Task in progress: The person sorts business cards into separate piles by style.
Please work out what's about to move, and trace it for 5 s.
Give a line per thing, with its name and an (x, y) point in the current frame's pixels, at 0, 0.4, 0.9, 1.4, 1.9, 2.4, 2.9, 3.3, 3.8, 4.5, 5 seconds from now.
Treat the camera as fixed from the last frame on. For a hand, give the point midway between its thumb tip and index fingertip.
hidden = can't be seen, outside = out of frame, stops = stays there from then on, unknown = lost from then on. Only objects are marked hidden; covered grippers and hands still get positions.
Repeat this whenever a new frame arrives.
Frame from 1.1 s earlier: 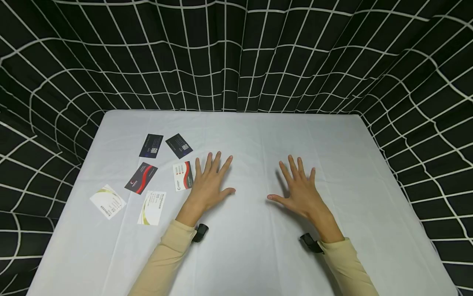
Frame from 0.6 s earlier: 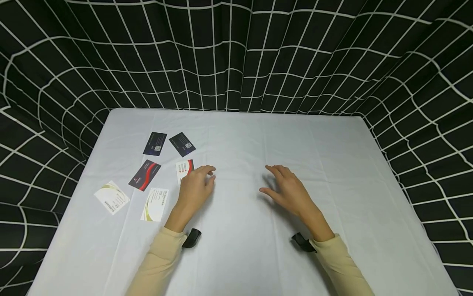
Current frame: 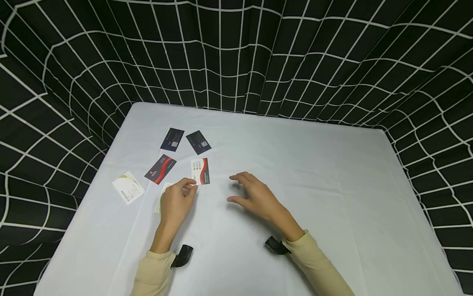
white business card with gold curve: (162, 197) (162, 197) (166, 189) (168, 190) (174, 187) (220, 179) (253, 176) stops
left hand: (199, 185) (173, 190) (173, 202) (174, 199) (176, 186) (214, 174) (249, 170) (249, 170) (248, 171) (248, 170) (221, 161)
right hand: (233, 189) (200, 187) (171, 184) (174, 190) (186, 178) (232, 173) (267, 172) (268, 174) (267, 176) (267, 177) (242, 173)

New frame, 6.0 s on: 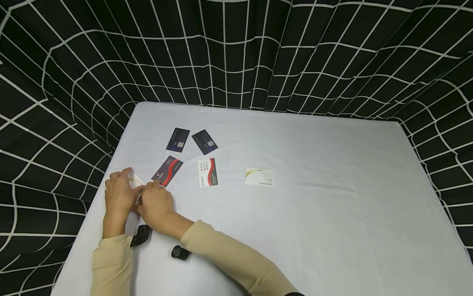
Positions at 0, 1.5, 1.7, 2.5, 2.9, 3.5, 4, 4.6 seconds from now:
white business card with gold curve: (136, 184) (166, 182) (193, 179) (263, 176) stops
left hand: (140, 179) (160, 178) (186, 175) (255, 171) stops
right hand: (147, 201) (178, 179) (205, 176) (279, 176) (281, 180) stops

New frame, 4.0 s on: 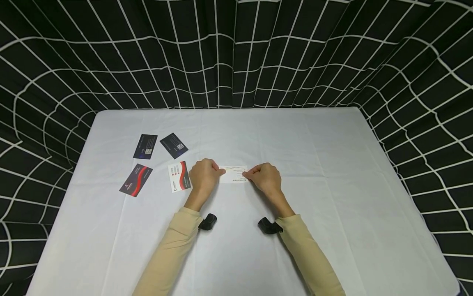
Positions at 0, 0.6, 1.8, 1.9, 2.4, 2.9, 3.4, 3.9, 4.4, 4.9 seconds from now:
white business card with gold curve: (234, 174) (233, 174) hidden hidden (224, 176) stops
white business card with red wave: (179, 176) (179, 176) (179, 176) (179, 176) (179, 176) (173, 179) (169, 176) (167, 173) (179, 170) (199, 170)
left hand: (226, 171) (226, 171) (177, 160) (170, 162) (157, 172) (161, 173) (168, 175) (169, 176) (175, 172) (194, 170)
right hand: (251, 176) (251, 176) (223, 169) (214, 170) (176, 171) (175, 172) (174, 167) (180, 162) (195, 162) (216, 163)

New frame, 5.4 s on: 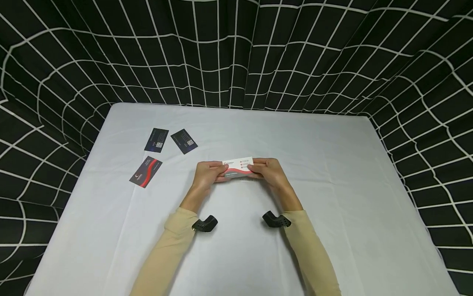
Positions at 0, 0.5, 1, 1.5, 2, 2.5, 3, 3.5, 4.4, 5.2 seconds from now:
white business card with red wave: (238, 168) (272, 171) (276, 174) (276, 176) (277, 176) (275, 176) (271, 176) stops
left hand: (232, 165) (266, 169) (270, 173) (269, 173) (269, 174) (266, 168) (235, 165) (203, 160) (141, 174) (146, 175)
right hand: (254, 163) (288, 170) (292, 176) (291, 177) (291, 179) (292, 178) (276, 171) (231, 168) (153, 163) (153, 164)

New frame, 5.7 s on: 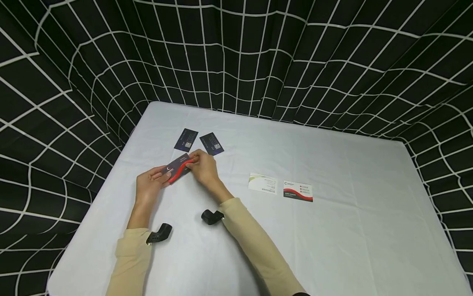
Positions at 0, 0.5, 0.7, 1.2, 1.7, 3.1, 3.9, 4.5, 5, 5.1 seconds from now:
dark gray business card with red wave: (177, 169) (198, 167) (216, 168) (249, 173) (285, 182) (302, 190) stops
left hand: (173, 170) (190, 168) (208, 168) (241, 172) (277, 181) (295, 189) (294, 189) (292, 182) (250, 155) (240, 148)
right hand: (192, 161) (216, 164) (233, 165) (265, 172) (302, 184) (318, 195) (317, 196) (312, 190) (264, 178) (253, 174)

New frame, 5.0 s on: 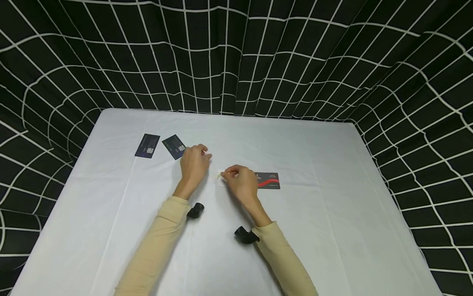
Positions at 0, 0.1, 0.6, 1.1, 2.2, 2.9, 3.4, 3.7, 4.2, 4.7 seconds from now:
navy business card with QR code: (174, 146) (174, 146) (177, 147) (175, 146) (180, 149) (231, 165) (273, 176) (293, 180) (298, 181) (297, 181)
left hand: (214, 152) (202, 147) (182, 138) (182, 141) (179, 144) (229, 159) (269, 169) (288, 173) (294, 174) (292, 176)
right hand: (229, 173) (217, 171) (187, 155) (184, 155) (191, 151) (248, 162) (290, 173) (309, 179) (314, 182) (313, 183)

